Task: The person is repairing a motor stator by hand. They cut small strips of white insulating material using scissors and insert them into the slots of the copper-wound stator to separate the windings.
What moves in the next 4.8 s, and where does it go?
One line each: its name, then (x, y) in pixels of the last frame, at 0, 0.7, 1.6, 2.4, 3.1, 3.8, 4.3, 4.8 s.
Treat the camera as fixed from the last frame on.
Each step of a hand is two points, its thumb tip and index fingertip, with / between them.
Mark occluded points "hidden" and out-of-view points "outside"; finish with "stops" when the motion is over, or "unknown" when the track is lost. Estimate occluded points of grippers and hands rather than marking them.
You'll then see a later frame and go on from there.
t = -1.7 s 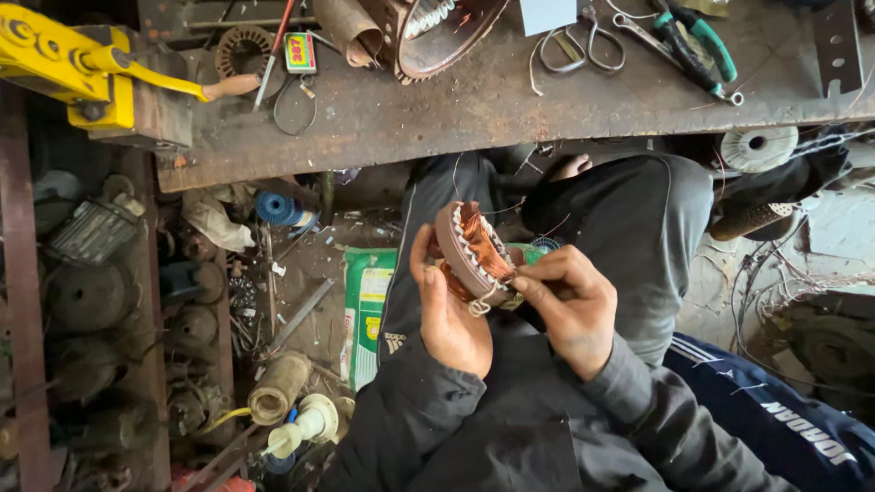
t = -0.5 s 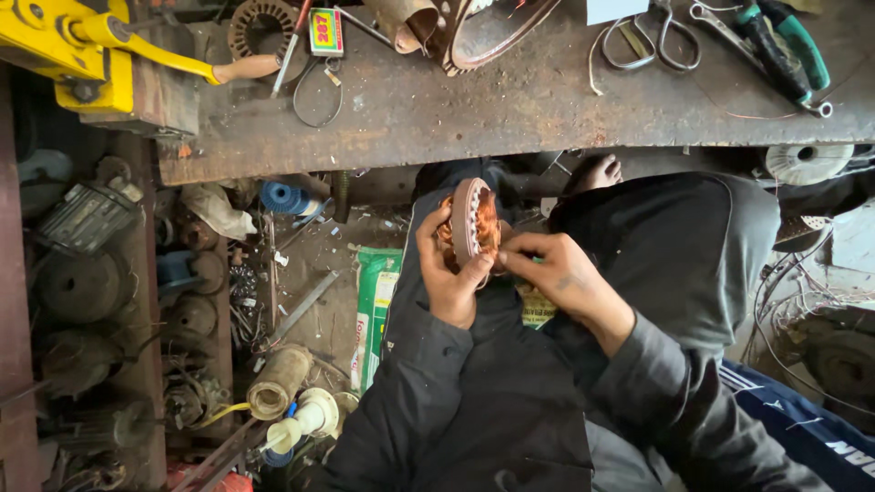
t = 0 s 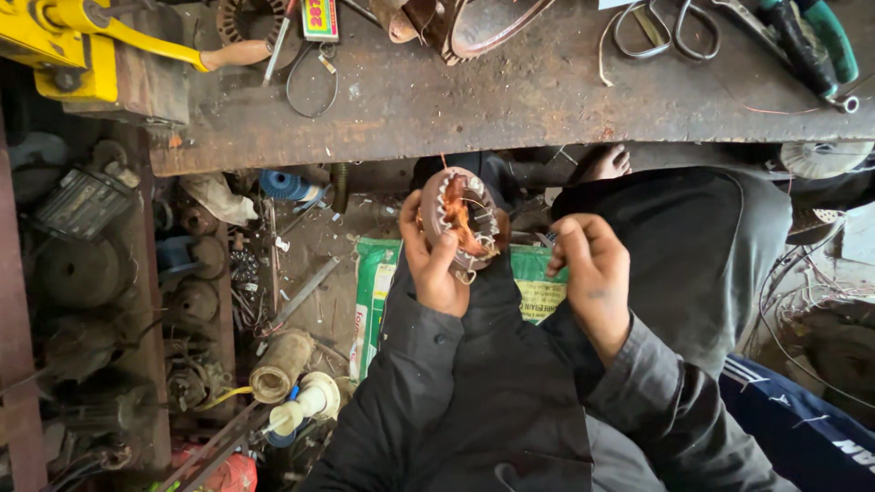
small copper-wound stator: (461, 219) (469, 222) (477, 230) (468, 227) (467, 231) (468, 238) (469, 241) (472, 244)
short white tie string: (466, 276) (504, 265) (518, 273) (504, 333) (482, 405) (486, 355) stops
left hand: (451, 235)/(421, 193) (455, 229)/(427, 192) (471, 236)/(443, 192) (441, 224)/(426, 193) (440, 228)/(424, 196) (419, 237)/(424, 200) (418, 239)/(425, 200) (428, 243)/(437, 204)
right hand: (568, 223)/(554, 227) (520, 285)/(516, 280) (551, 239)/(524, 248) (541, 306)/(534, 289) (476, 367)/(500, 352) (522, 270)/(515, 264) (532, 261)/(542, 231) (547, 192)/(554, 188)

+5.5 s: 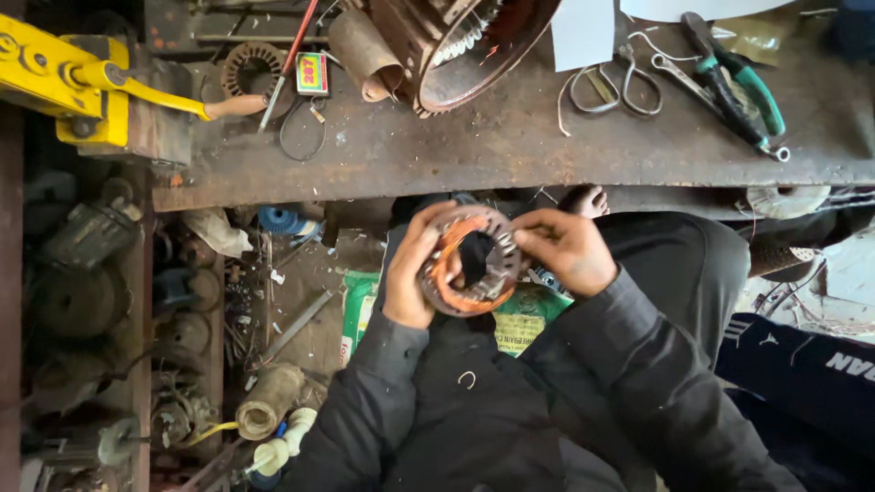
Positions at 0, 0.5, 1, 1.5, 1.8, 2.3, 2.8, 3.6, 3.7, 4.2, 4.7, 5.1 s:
small copper-wound stator: (469, 260) (549, 152) (568, 82) (569, 81) (561, 82) (541, 97) (531, 104) (500, 125) (500, 127) (491, 132) (472, 142) (507, 114)
left hand: (429, 230)/(451, 205) (526, 114)/(520, 92) (583, 73)/(566, 42) (573, 89)/(529, 32) (557, 94)/(514, 35) (540, 137)/(479, 61) (541, 137)/(477, 64) (492, 163)/(435, 106) (488, 164)/(433, 108) (455, 182)/(412, 119) (446, 186)/(406, 126) (487, 120)/(466, 100)
right hand: (520, 235)/(512, 227) (591, 179)/(573, 164) (532, 191)/(517, 197) (529, 194)/(520, 194) (535, 191)/(526, 188) stops

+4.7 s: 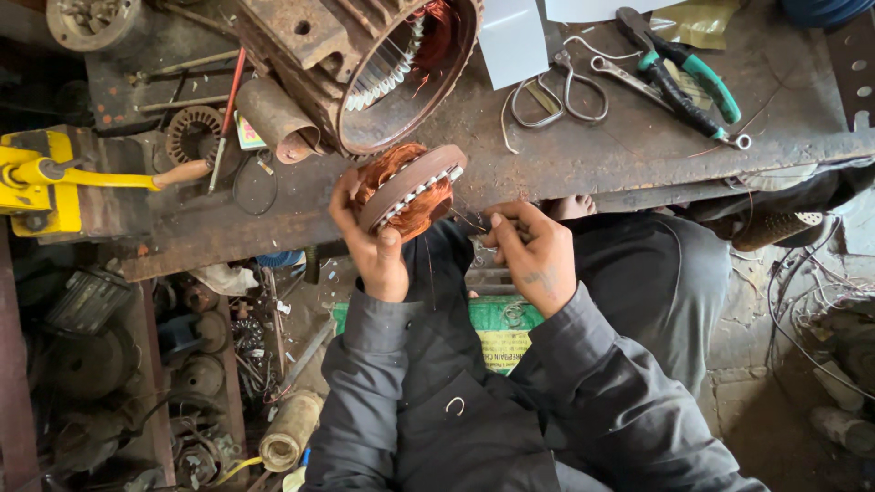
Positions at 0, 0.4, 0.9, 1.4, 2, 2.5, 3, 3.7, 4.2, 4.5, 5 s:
small copper-wound stator: (409, 189) (442, 156) (471, 116) (468, 120) (466, 123) (458, 131) (427, 132) stops
large white insulating sheet: (599, 10) (599, 10) (599, 10) (599, 10) (599, 10) (599, 10) (599, 10) (599, 10) outside outside outside
left hand: (389, 236)/(350, 174) (424, 161)/(404, 141) (462, 111)/(436, 82) (451, 122)/(421, 84) (435, 129)/(417, 89) (441, 144)/(412, 93) (424, 219)/(395, 187) (659, 104)/(643, 78) outside outside (561, 29)/outside
right hand: (495, 218)/(488, 214) (494, 219)/(487, 213) (495, 218)/(489, 214) (494, 218)/(486, 214) (497, 218)/(490, 214) (497, 219)/(490, 212) (541, 184)/(538, 173) (564, 92)/(587, 67) (641, 83)/(635, 78) (616, 87)/(612, 76) (563, 100)/(580, 71)

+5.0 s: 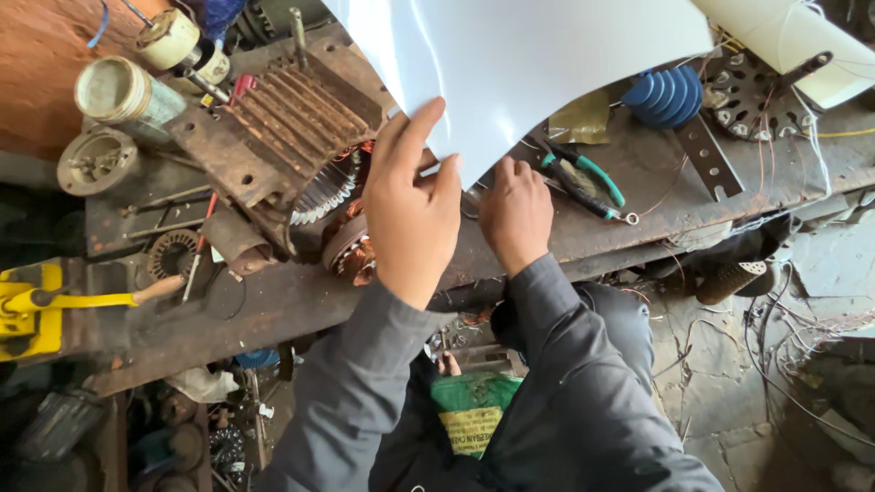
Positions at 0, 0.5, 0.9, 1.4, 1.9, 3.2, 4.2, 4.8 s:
large steel scissors: (479, 191) (549, 192) (521, 301) (514, 297) (510, 293) (540, 223) (549, 210) (589, 281)
large white insulating sheet: (513, 61) (470, 76) (521, 67) (587, 109) (574, 115) (588, 139) (588, 147) (588, 147)
long white insulating strip: hidden hidden hidden hidden hidden (512, 151) (491, 287) (467, 305)
left hand: (451, 157)/(437, 103) (375, 155)/(339, 104) (416, 172)/(378, 103) (467, 227)/(457, 163) (463, 226)/(452, 163) (513, 231)/(511, 171) (442, 328)/(442, 311) (422, 335)/(416, 320)
right hand: (489, 192)/(498, 169) (546, 222)/(545, 194) (549, 364)/(497, 298) (496, 356)/(490, 295) (492, 349)/(488, 297) (523, 271)/(519, 249) (537, 266)/(515, 220) (558, 328)/(568, 273)

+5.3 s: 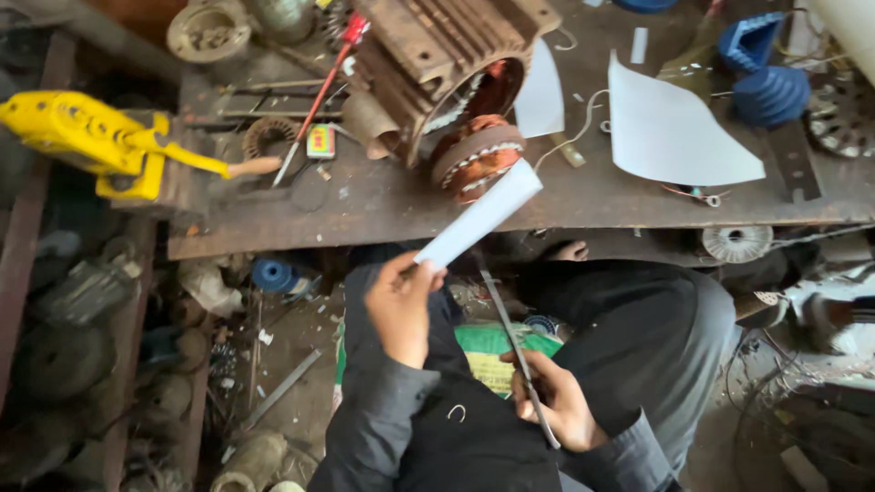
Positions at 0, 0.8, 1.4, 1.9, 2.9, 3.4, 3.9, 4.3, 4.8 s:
large steel scissors: (517, 348) (400, 276) (399, 268) (353, 230) (363, 209) stops
long white insulating strip: (481, 216) (408, 194) (400, 219) stops
small white insulating piece: hidden hidden (338, 234) (318, 263) (479, 280) (499, 284) (510, 282) (522, 290) (531, 264)
left hand: (426, 263)/(423, 253) (339, 237)/(339, 230) (335, 238)/(333, 231) (314, 267)/(308, 259) (469, 277)/(473, 270) (492, 273)/(492, 268) (503, 272)/(506, 268) (519, 288)/(518, 291) (524, 279)/(522, 271)
right hand: (520, 410)/(508, 359) (406, 325)/(396, 304) (400, 316)/(394, 296) (373, 258)/(371, 218) (490, 280)/(484, 268) (508, 276)/(505, 269) (516, 276)/(516, 270) (526, 293)/(530, 287) (537, 264)/(540, 256)

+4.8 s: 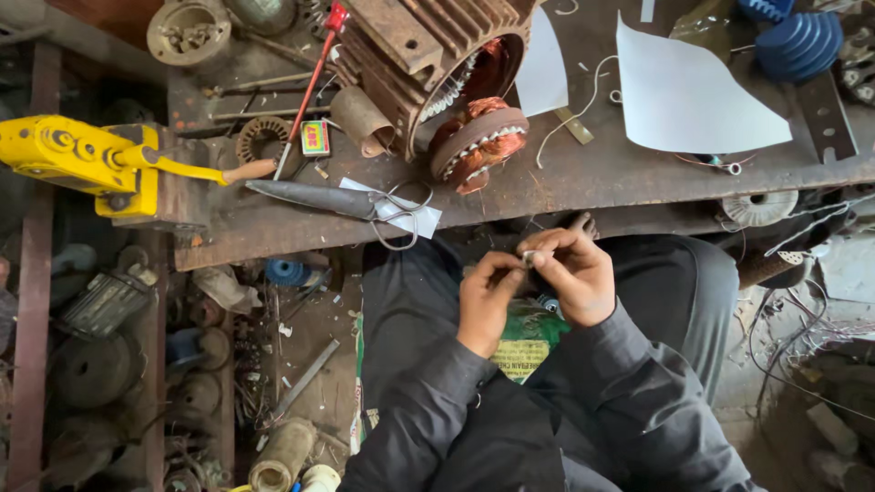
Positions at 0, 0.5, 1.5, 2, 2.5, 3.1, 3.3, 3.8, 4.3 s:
small white insulating piece: (528, 258) (507, 265) (520, 270) (523, 272) (522, 268) (527, 268) (533, 265) (518, 261) (521, 262)
left hand: (521, 274)/(519, 265) (501, 264)/(506, 257) (513, 260)/(514, 256) (519, 267)/(522, 269) (526, 277)/(519, 260) (530, 269)/(527, 267) (535, 265)/(532, 268) (508, 270)/(510, 264) (518, 268)/(515, 254)
right hand: (534, 260)/(536, 251) (519, 272)/(517, 261) (526, 262)/(528, 258) (529, 282)/(532, 276) (531, 267)/(533, 257) (536, 265)/(538, 252) (541, 260)/(547, 256) (521, 272)/(522, 259) (533, 261)/(531, 255)

